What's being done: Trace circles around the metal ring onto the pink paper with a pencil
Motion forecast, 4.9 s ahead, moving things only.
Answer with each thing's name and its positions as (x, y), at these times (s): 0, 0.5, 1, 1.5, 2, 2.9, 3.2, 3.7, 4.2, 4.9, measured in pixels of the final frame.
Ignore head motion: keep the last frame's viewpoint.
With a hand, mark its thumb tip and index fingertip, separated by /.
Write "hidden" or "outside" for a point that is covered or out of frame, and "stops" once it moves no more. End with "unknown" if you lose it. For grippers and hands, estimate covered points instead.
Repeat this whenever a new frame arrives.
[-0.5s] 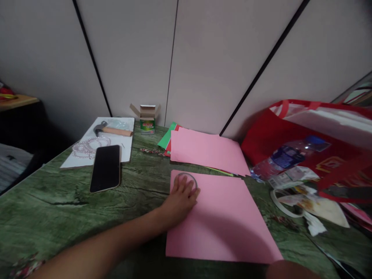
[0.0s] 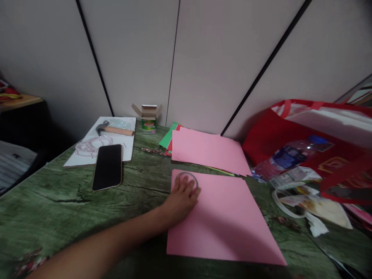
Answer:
red pencil: hidden (251, 180) (189, 158) (175, 162) (171, 160) (203, 156) (212, 165) (218, 173) (219, 196) (181, 218)
left hand: (196, 201)/(199, 189) (195, 200)/(201, 189) (196, 200)/(201, 189) (193, 200)/(199, 192) (194, 200)/(200, 190) (196, 199)/(201, 189) (193, 202)/(201, 189) (187, 190)/(200, 186) (186, 190)/(192, 190) (182, 191)/(196, 184)

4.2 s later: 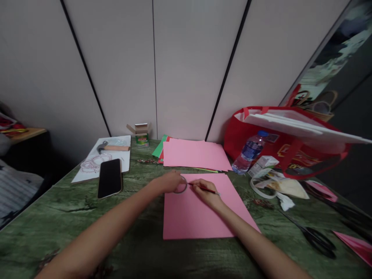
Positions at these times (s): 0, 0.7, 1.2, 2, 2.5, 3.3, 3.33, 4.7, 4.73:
red pencil: (204, 189) (175, 212) (166, 205) (187, 217) (198, 208) (237, 197) (236, 198) (226, 184) (224, 180)
metal ring: (178, 184) (178, 184) (178, 185) (178, 184) (178, 184) (177, 183) (176, 183) (194, 184) (194, 184)
pink paper sheet: (203, 204) (203, 204) (203, 204) (203, 204) (203, 204) (202, 203) (201, 203) (195, 207) (195, 207)
left hand: (177, 188)/(183, 188) (174, 190)/(186, 183) (176, 185)/(187, 182) (176, 186)/(186, 182) (177, 187)/(186, 182) (176, 194)/(173, 195) (175, 195)/(172, 194) (193, 195)/(197, 194) (193, 194)/(197, 193)
right hand: (193, 186)/(191, 185) (172, 204)/(167, 199) (170, 199)/(165, 190) (185, 211)/(179, 206) (196, 205)/(189, 200) (228, 198)/(225, 188) (227, 198)/(224, 188) (219, 179)/(214, 175) (217, 176)/(212, 172)

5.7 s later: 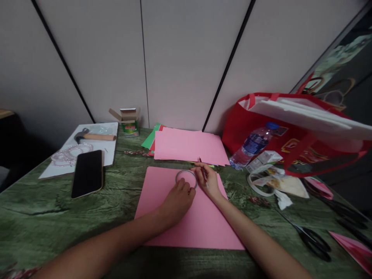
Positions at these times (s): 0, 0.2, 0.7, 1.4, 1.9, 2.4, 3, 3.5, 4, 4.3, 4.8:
red pencil: (203, 172) (201, 175) (201, 176) (189, 156) (181, 159) (174, 160) (171, 159) (182, 153) (199, 154) (207, 162) (215, 188)
left hand: (187, 197)/(191, 194) (193, 194)/(194, 186) (191, 192)/(195, 184) (190, 193)/(195, 183) (191, 193)/(196, 182) (191, 195)/(196, 184) (190, 194)/(196, 184) (189, 193)/(194, 184) (188, 188)/(191, 187) (179, 185)/(195, 185) (181, 183)/(192, 187)
right hand: (197, 168)/(195, 165) (193, 170)/(193, 168) (191, 169)/(191, 168) (181, 160)/(180, 165) (176, 165)/(176, 172) (172, 167)/(173, 173) (170, 167)/(172, 172) (178, 160)/(180, 165) (192, 160)/(192, 166) (199, 165)/(197, 171) (204, 189)/(199, 192)

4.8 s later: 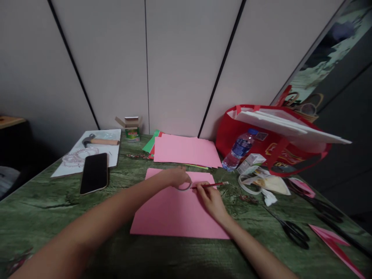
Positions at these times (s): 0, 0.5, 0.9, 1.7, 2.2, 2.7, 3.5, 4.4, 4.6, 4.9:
red pencil: (208, 185) (169, 205) (170, 205) (199, 211) (210, 186) (219, 176) (232, 183) (222, 180) stops
metal ring: (183, 181) (182, 182) (183, 181) (183, 182) (183, 182) (183, 181) (208, 184) (205, 180) stops
left hand: (178, 182)/(188, 186) (178, 183)/(188, 184) (181, 181)/(190, 183) (185, 182)/(186, 182) (185, 181)/(185, 184) (175, 181)/(181, 185) (207, 193)/(206, 196) (201, 190)/(206, 193) stops
right hand: (198, 185)/(194, 189) (174, 197)/(168, 190) (174, 196)/(170, 190) (196, 204)/(190, 200) (202, 185)/(196, 185) (209, 173)/(204, 171) (222, 179)/(219, 175) (216, 178)/(211, 171) stops

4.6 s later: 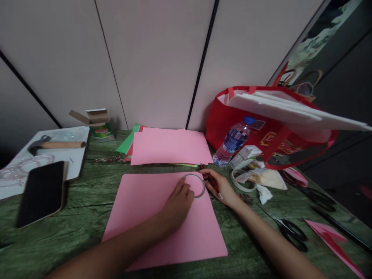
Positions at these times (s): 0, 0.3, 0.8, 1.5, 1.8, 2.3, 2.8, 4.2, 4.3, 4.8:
red pencil: (212, 183) (212, 181) (211, 182) (206, 161) (195, 159) (181, 165) (176, 164) (223, 173) (225, 176) (231, 197)
left hand: (189, 198)/(193, 202) (189, 198)/(192, 202) (190, 199)/(193, 202) (203, 206)/(202, 194) (211, 205)/(205, 186) (210, 207)/(205, 188) (210, 207)/(205, 189) (194, 196)/(204, 191) (193, 193)/(204, 191) (191, 197)/(203, 189)
right hand: (206, 183)/(200, 173) (206, 181)/(200, 174) (205, 182)/(200, 173) (198, 159)/(193, 163) (184, 163)/(184, 169) (175, 174)/(179, 182) (173, 175)/(178, 181) (211, 171)/(207, 178) (214, 174)/(208, 180) (220, 193)/(213, 194)

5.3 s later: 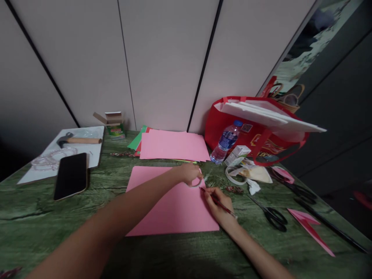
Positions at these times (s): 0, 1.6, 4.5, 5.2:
red pencil: (219, 203) (206, 214) (230, 196) (233, 198)
metal ring: (194, 177) (193, 177) (198, 205) (199, 205)
left hand: (191, 185)/(200, 181) (191, 185)/(200, 180) (193, 220)/(193, 218) (195, 219)/(194, 219)
right hand: (206, 193)/(204, 193) (201, 204)/(194, 197) (229, 184)/(210, 183) (224, 188)/(220, 187)

